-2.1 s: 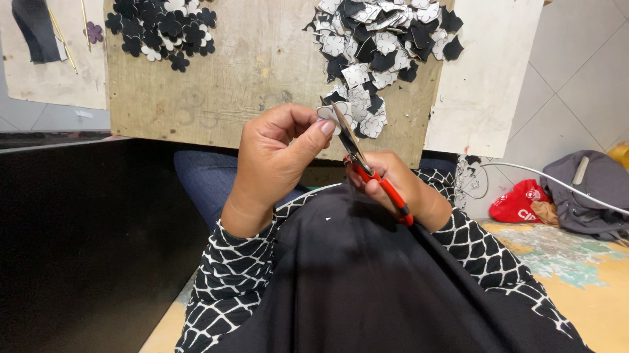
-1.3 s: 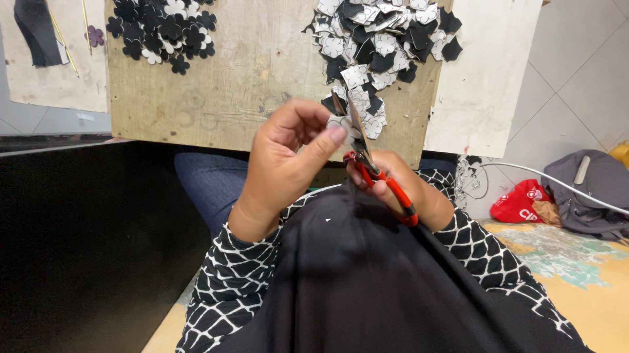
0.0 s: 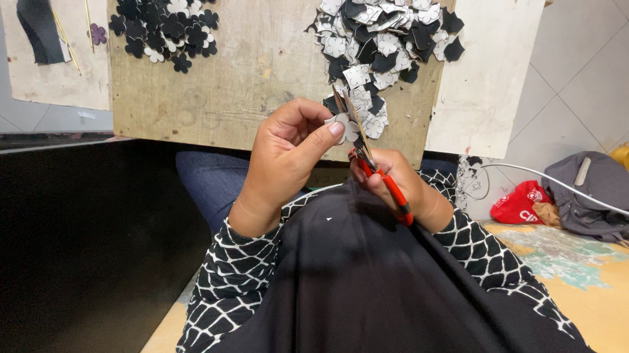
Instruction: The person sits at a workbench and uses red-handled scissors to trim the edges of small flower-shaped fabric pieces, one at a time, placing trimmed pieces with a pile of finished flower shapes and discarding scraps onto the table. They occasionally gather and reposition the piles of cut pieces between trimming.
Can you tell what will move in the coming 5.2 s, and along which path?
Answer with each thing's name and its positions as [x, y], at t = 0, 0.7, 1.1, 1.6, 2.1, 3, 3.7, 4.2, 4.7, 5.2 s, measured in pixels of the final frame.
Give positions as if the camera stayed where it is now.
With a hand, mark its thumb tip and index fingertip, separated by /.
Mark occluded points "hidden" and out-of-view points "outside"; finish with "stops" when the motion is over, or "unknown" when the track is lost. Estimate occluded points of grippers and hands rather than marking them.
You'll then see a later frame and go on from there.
red-handled scissors: [367, 154] [366, 148] [384, 131] [371, 112] [373, 157] [366, 142] [378, 157] [386, 187] [377, 182] [367, 169]
small white flower-shaped fabric piece: [343, 127] [327, 114] [295, 101] [307, 121] [303, 147] [310, 120] [327, 122] [354, 137] [345, 142] [333, 130]
left hand: [336, 129]/[333, 123] [318, 115]/[314, 109] [295, 105]/[289, 93] [309, 130]/[305, 114] [299, 155]/[298, 144] [308, 120]/[313, 108] [322, 127]/[316, 115] [347, 145]/[340, 131] [341, 151]/[330, 135] [330, 140]/[320, 124]
right hand: [373, 178]/[364, 180] [361, 166]/[362, 170] [374, 146]/[383, 150] [353, 131]/[382, 107] [366, 181]/[352, 166] [366, 163]/[344, 156] [376, 183]/[355, 165] [395, 222]/[366, 191] [388, 217]/[360, 193] [378, 201]/[347, 185]

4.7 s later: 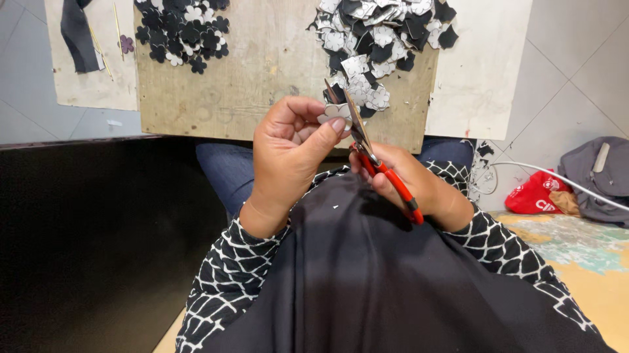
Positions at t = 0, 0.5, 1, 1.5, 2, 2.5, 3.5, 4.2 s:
red-handled scissors: [368, 153] [359, 144] [353, 129] [350, 128] [347, 131] stops
small white flower-shaped fabric piece: [336, 118] [326, 109] [321, 96] [313, 91] [307, 93] [303, 98] [304, 104] [315, 110]
left hand: [333, 126]/[323, 112] [324, 118]/[315, 105] [319, 104]/[310, 92] [314, 99]/[302, 85] [303, 103]/[293, 87] [297, 101]/[279, 79] [298, 106]/[278, 86] [311, 115]/[307, 103]
right hand: [375, 179]/[356, 167] [367, 167]/[345, 162] [360, 150]/[345, 150] [358, 149]/[350, 152] [354, 153]/[354, 159] [351, 155]/[355, 162] [348, 160]/[348, 159] [352, 154]/[341, 154]

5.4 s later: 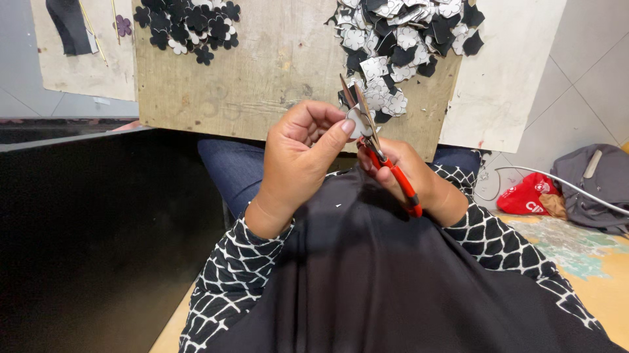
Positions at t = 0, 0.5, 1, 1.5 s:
small white flower-shaped fabric piece: [358, 123] [349, 125] [343, 126] [346, 131]
left hand: [345, 126]/[343, 120] [338, 126]/[334, 121] [331, 125]/[330, 121] [334, 127]/[334, 125]

